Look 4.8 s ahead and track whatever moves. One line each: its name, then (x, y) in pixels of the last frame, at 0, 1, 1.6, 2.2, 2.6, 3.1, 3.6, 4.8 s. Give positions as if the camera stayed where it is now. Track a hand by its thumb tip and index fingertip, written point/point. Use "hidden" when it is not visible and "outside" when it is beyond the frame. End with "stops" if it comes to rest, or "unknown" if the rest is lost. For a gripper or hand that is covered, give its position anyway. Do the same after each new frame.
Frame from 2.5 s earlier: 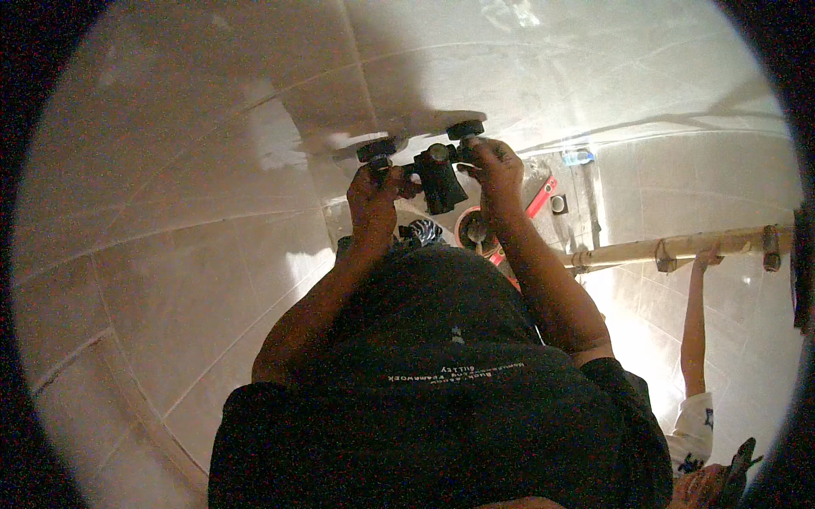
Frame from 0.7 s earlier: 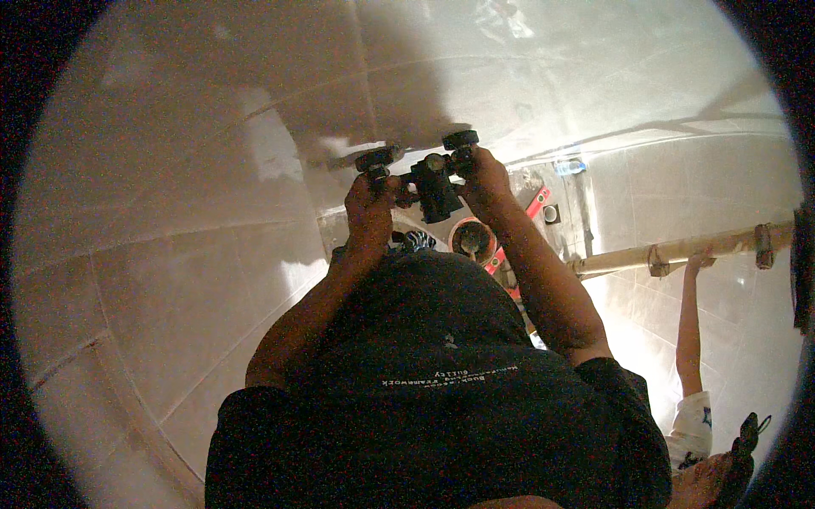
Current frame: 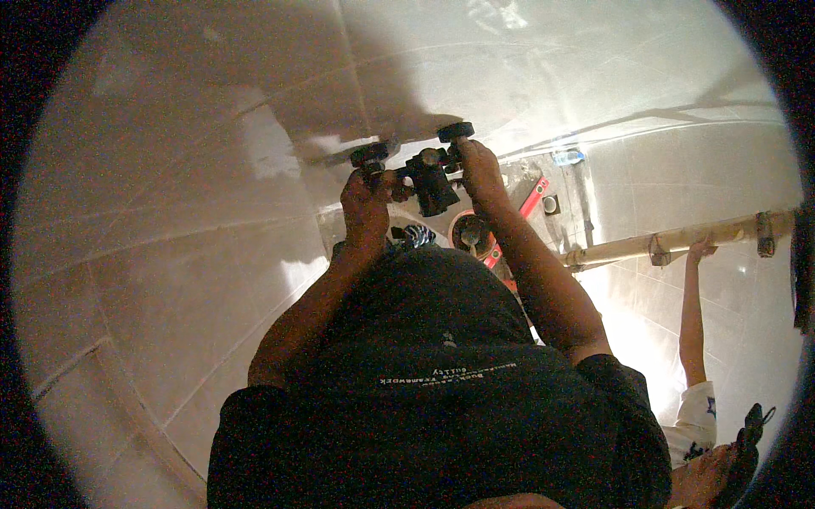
black shower mixer faucet: (430, 174) (425, 173) (428, 171) (425, 172) (420, 175) (439, 199) (450, 228) (373, 335)
left hand: (390, 173)/(385, 171) (387, 170)/(386, 168) (389, 171)/(387, 168) (387, 168)/(385, 165) (384, 169)/(382, 170) (405, 200)/(395, 185) (414, 193)/(400, 174) (365, 249)/(381, 259)
right hand: (461, 141)/(449, 153) (454, 140)/(446, 153) (457, 149)/(450, 151) (457, 143)/(449, 148) (455, 150)/(446, 158) (461, 155)/(452, 158) (489, 200)/(480, 190) (390, 274)/(390, 264)

